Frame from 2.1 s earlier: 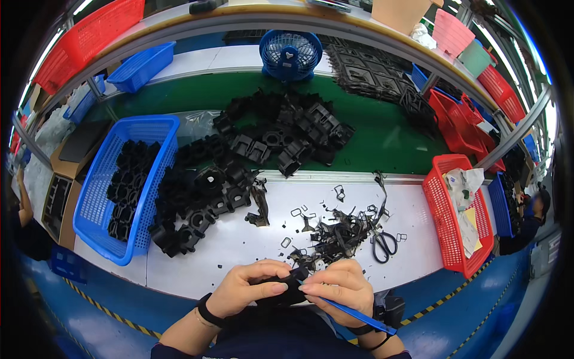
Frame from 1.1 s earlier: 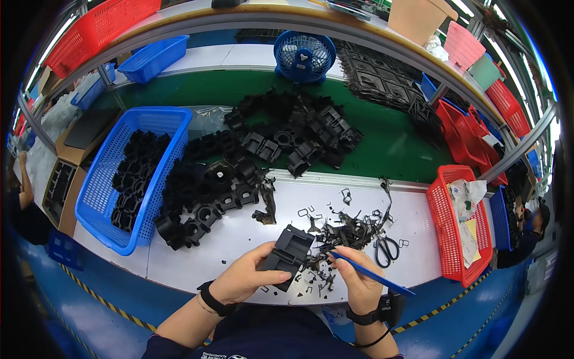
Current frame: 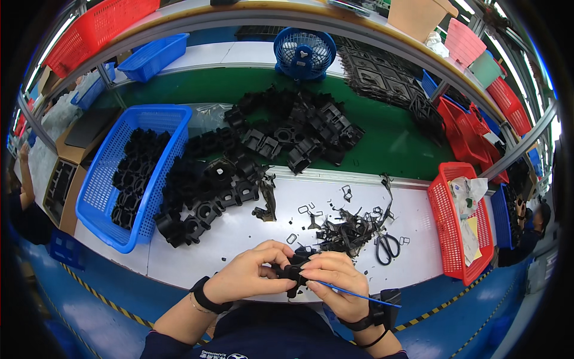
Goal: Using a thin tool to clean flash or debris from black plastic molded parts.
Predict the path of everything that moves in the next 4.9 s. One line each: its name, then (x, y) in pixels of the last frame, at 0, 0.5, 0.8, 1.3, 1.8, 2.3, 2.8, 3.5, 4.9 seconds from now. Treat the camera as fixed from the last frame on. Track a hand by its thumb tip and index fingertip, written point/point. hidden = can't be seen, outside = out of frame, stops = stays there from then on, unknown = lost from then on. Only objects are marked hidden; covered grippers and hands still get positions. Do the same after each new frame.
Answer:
black plastic molded part: (294, 271) (293, 279) (300, 263) (288, 235) (286, 240) (299, 264) (302, 271) (302, 275) (302, 277)
thin blue trimming tool: (357, 294) (330, 321) (407, 264) (367, 288) (363, 292) (373, 297) (376, 297) (360, 315) (349, 323)
left hand: (295, 285)/(287, 275) (295, 279)/(293, 277) (288, 264)/(287, 267) (295, 268)/(286, 257) (291, 273)/(284, 263) (275, 275)/(295, 257) (269, 268)/(295, 255) (275, 272)/(298, 259) (279, 275)/(302, 261)
right hand: (308, 284)/(305, 274) (312, 283)/(304, 271) (374, 232)/(373, 220) (331, 269)/(335, 257) (322, 278)/(326, 266) (331, 291)/(325, 277) (334, 288)/(333, 276) (310, 304)/(307, 293) (301, 308)/(297, 297)

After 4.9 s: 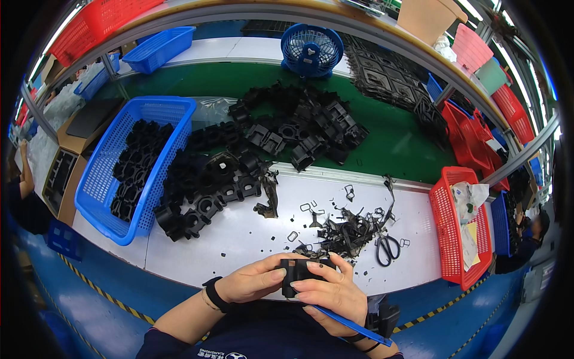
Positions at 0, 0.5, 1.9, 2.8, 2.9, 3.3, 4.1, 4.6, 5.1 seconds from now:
thin blue trimming tool: (350, 324) (384, 291) (367, 316) (372, 314) (367, 317) (369, 312) (361, 320) (366, 313) (377, 302)
left hand: (280, 273)/(303, 259) (272, 266)/(298, 249) (262, 262)/(291, 254) (261, 261)/(290, 253) (261, 261)/(290, 253) (263, 265)/(290, 252) (280, 284)/(293, 277) (280, 292)/(295, 285) (273, 274)/(297, 268)
right hand: (302, 307)/(298, 296) (347, 260)/(352, 245) (318, 304)/(315, 292) (318, 305)/(315, 293) (317, 305)/(315, 293) (318, 301)/(318, 287) (319, 285)/(322, 275) (318, 293)/(320, 283) (329, 283)/(331, 274)

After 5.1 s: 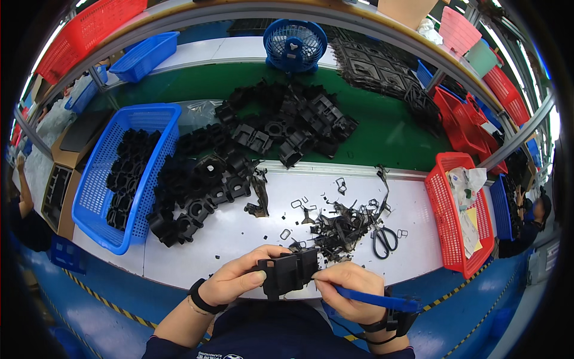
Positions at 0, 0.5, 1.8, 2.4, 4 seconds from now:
black plastic molded part: (289, 273) (289, 275) (289, 279) (281, 271) (266, 257)
thin blue trimming tool: (372, 299) (334, 327) (332, 313) (350, 266) (355, 276)
left hand: (263, 275)/(287, 267) (270, 280)/(284, 277) (260, 269)/(287, 259) (249, 256)/(273, 251) (238, 237)/(267, 239)
right hand: (321, 281)/(322, 272) (317, 294)/(308, 282) (312, 299)/(304, 287) (322, 272)/(321, 259) (321, 266)/(322, 256)

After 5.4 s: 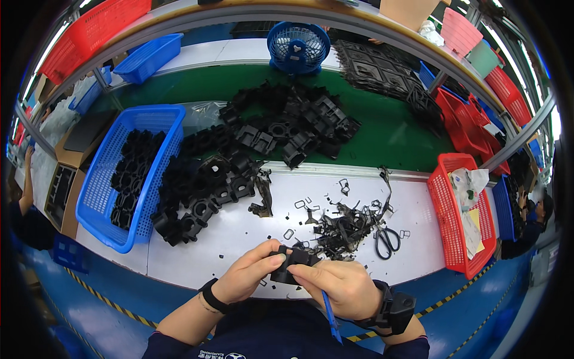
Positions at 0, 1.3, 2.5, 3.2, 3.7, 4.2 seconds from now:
black plastic molded part: (291, 266) (284, 236) (276, 241) (280, 245) (282, 247) (290, 247)
thin blue trimming tool: (330, 314) (392, 277) (368, 304) (314, 328) (353, 308) (321, 325)
left hand: (278, 256)/(291, 256) (290, 278)/(286, 263) (284, 278)/(280, 262) (288, 274)/(286, 262) (286, 276)/(285, 265) (290, 280)/(289, 267)
right hand: (304, 282)/(296, 267) (369, 262)/(350, 255) (319, 286)/(323, 274) (313, 288)/(308, 271) (319, 277)/(319, 266) (322, 283)/(316, 268)

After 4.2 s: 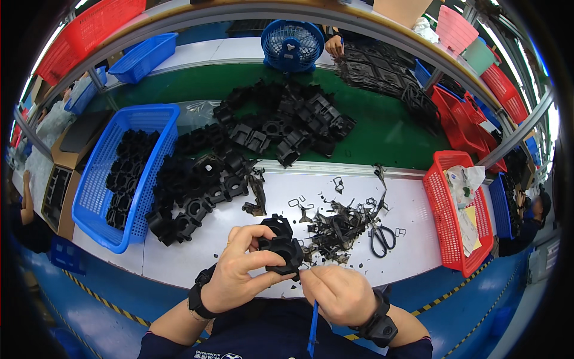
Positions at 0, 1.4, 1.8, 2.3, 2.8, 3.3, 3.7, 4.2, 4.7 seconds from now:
black plastic molded part: (281, 246) (267, 242) (269, 243) (266, 230) (270, 233) (264, 241) (263, 242) (267, 243) (263, 232)
thin blue trimming tool: (314, 325) (351, 304) (344, 293) (360, 278) (357, 282) (348, 288) (346, 288) (323, 302) (376, 269)
left hand: (282, 279)/(280, 267) (271, 275)/(278, 266) (269, 272)/(280, 270) (277, 256)/(271, 246) (278, 263)/(277, 255) (272, 271)/(278, 265) (273, 271)/(279, 266) (275, 269)/(281, 265) (274, 263)/(272, 255)
right hand: (314, 283)/(307, 267) (308, 285)/(307, 272) (305, 276)/(305, 264) (341, 238)/(343, 223) (315, 271)/(312, 256) (305, 270)/(307, 257) (303, 268)/(305, 257) (302, 267)/(303, 252) (349, 244)/(352, 232)

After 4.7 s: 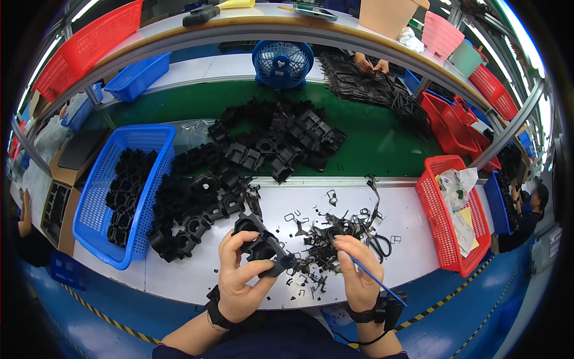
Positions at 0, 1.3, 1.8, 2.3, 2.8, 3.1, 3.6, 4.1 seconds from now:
black plastic molded part: (263, 246) (279, 262) (278, 252) (270, 248) (277, 257) (280, 261) (281, 255) (271, 245)
thin blue trimming tool: (373, 276) (344, 305) (319, 309) (375, 255) (341, 295) (338, 297) (331, 298) (351, 267)
left hand: (274, 275)/(272, 267) (280, 292)/(272, 287) (286, 281)/(282, 274) (283, 276)/(268, 267) (287, 282)/(277, 273) (288, 283)/(282, 277) (284, 279)/(282, 275) (282, 274)/(269, 264)
right hand: (346, 254)/(348, 242) (299, 284)/(301, 274) (299, 272)/(297, 258) (344, 242)/(342, 231) (302, 278)/(305, 268) (299, 276)/(303, 267) (301, 267)/(304, 257) (331, 238)/(334, 228)

